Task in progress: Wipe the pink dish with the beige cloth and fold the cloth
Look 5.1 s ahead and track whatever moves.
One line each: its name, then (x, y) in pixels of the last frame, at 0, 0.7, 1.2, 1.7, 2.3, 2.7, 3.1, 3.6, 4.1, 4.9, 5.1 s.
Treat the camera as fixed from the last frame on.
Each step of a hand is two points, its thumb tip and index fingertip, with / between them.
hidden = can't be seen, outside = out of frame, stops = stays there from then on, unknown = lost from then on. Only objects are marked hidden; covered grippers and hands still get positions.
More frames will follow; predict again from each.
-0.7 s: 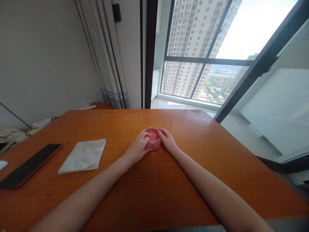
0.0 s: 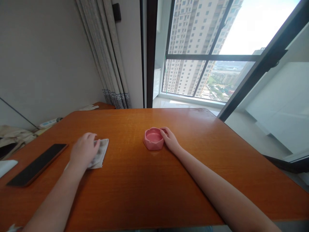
pink dish: (154, 139) (154, 139) (154, 139) (152, 136) (150, 134) (147, 135) (146, 132) (148, 130) stops
beige cloth: (97, 155) (117, 143) (173, 125) (153, 139) (150, 140) (151, 142) (149, 141) (152, 139) (150, 140) (153, 142) (153, 142)
left hand: (102, 140)/(99, 136) (118, 138)/(112, 137) (143, 130)/(142, 128) unknown
right hand: (161, 131)/(159, 131) (159, 135)/(161, 122) (174, 126)/(172, 122) (151, 148)/(151, 142) (150, 142)/(151, 146) (152, 143)/(150, 144) (151, 143)/(148, 145) (151, 142)/(151, 142) (152, 143)/(151, 143) (153, 142)/(150, 141) (154, 143)/(153, 142)

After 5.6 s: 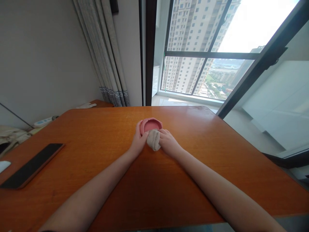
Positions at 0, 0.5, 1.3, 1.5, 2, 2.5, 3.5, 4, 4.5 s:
left hand: (148, 131)/(143, 120) (152, 135)/(143, 119) (151, 133)/(144, 123) stops

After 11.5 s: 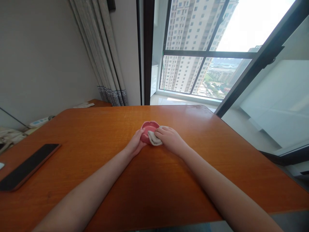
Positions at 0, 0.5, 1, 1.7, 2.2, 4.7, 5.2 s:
beige cloth: (155, 138) (154, 138) (160, 127) (163, 126) (163, 126) (161, 126) (160, 125)
right hand: (157, 139)/(155, 137) (155, 138)/(153, 137) (157, 130)/(156, 123) (157, 129)/(155, 125) (160, 128)/(157, 123) stops

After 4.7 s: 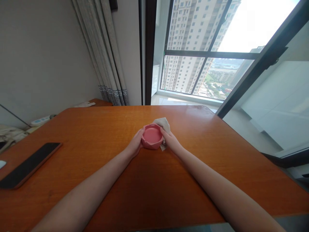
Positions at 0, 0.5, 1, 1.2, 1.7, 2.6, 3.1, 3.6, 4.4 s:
pink dish: (152, 137) (152, 136) (153, 138) (147, 132) (150, 136) (149, 132) (146, 132) (151, 134) hidden
beige cloth: (163, 126) (162, 125) (161, 124) (160, 129) (160, 127) (163, 131) (159, 134) (151, 148) (151, 148)
left hand: (146, 127)/(151, 126) (147, 128)/(150, 126) (147, 129)/(150, 127) (142, 129)/(142, 125) (142, 128)/(144, 126) (140, 127)/(142, 124) (136, 127)/(139, 125) (142, 129)/(145, 125) (160, 148)/(161, 146)

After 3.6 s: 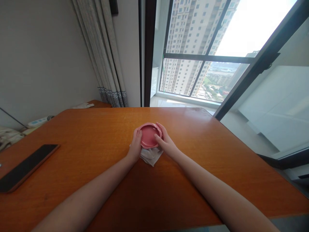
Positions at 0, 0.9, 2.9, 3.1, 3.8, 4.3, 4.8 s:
pink dish: (150, 135) hidden (194, 127) stops
beige cloth: (151, 153) (151, 153) (148, 149) (150, 149) (149, 149) (148, 141) (153, 146)
left hand: (141, 131)/(144, 127) (158, 150)/(159, 147) (156, 147)/(153, 150) (157, 152)/(154, 154) (151, 158)/(153, 163) (140, 124)/(141, 126) (145, 134)/(144, 132)

